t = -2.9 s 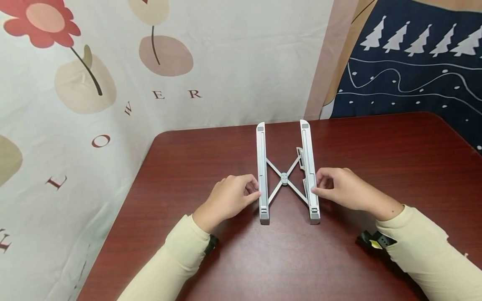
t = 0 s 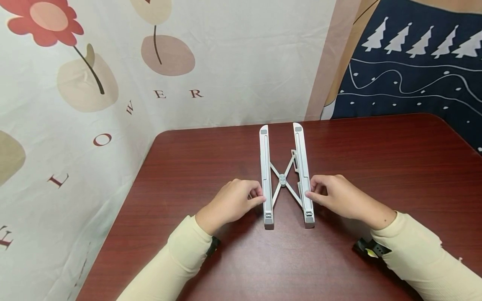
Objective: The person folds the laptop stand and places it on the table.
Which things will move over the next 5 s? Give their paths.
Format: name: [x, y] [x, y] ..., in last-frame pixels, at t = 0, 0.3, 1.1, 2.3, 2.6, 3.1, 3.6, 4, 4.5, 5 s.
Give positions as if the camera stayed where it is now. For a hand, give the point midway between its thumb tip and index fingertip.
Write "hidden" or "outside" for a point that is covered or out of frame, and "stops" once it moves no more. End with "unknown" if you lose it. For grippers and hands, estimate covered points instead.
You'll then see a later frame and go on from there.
left hand: [256, 200] [257, 201] [259, 202] [263, 206] [264, 207] [265, 209] [267, 211] stops
right hand: [303, 196] [303, 196] [301, 196] [298, 200] [298, 202] [296, 203] [295, 205] [293, 206] [292, 207] [290, 209]

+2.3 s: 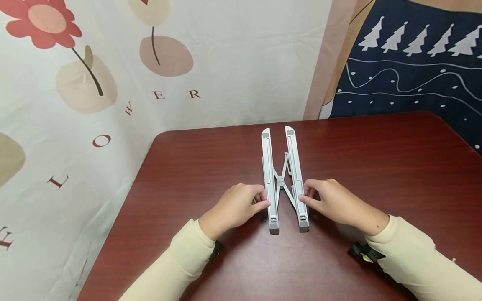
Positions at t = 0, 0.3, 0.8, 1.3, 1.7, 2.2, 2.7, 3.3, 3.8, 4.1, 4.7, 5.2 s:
left hand: [261, 205] [263, 206] [263, 208] [265, 210] [266, 210] [267, 211] [267, 212] stops
right hand: [296, 199] [296, 200] [294, 202] [293, 204] [291, 204] [290, 206] [288, 208] [286, 210] [288, 207] [291, 193] [288, 139] [278, 135]

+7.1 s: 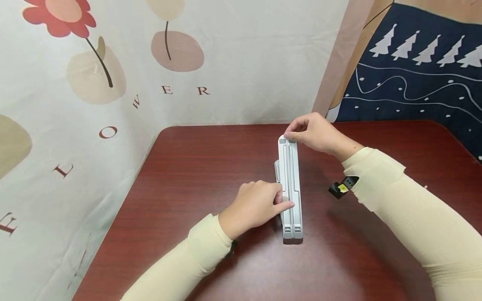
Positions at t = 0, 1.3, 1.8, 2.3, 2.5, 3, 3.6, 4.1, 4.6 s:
left hand: [277, 205] [279, 205] [277, 204] [277, 205] [276, 205] [268, 199] [268, 191] [271, 194] [269, 195]
right hand: [279, 136] [289, 138] [291, 138] [295, 138] [297, 139] [297, 137] [300, 136] [300, 137] [307, 140]

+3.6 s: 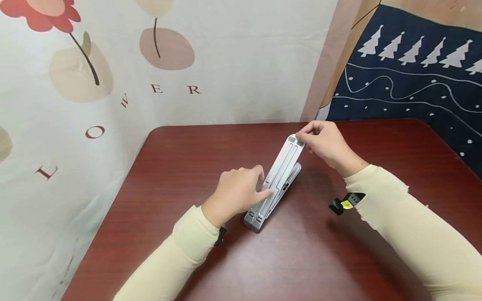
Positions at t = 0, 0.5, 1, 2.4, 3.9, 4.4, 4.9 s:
left hand: [260, 189] [264, 193] [262, 194] [257, 190] [260, 180] stops
right hand: [291, 135] [292, 136] [299, 138] [288, 165] [304, 178] [306, 182] [309, 183]

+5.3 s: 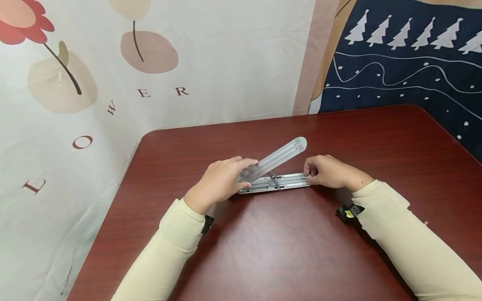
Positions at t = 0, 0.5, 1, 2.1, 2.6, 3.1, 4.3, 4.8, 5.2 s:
left hand: [247, 176] [244, 174] [241, 171] [240, 173] [239, 174] [238, 172] [236, 169] stops

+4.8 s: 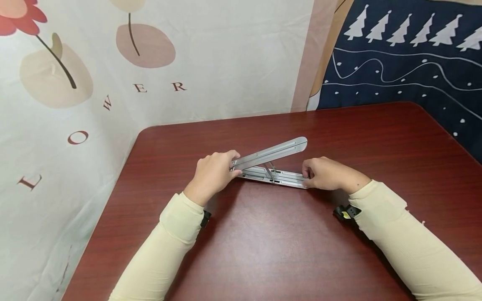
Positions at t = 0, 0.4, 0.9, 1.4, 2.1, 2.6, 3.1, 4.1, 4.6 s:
silver folding laptop stand: [268, 166] [268, 165] [268, 166] [268, 166] [268, 168] [268, 169] [268, 169] [270, 173] [269, 176]
right hand: [299, 182] [299, 182] [299, 183] [299, 185] [298, 188] [298, 189] [298, 191] [293, 203] [288, 207]

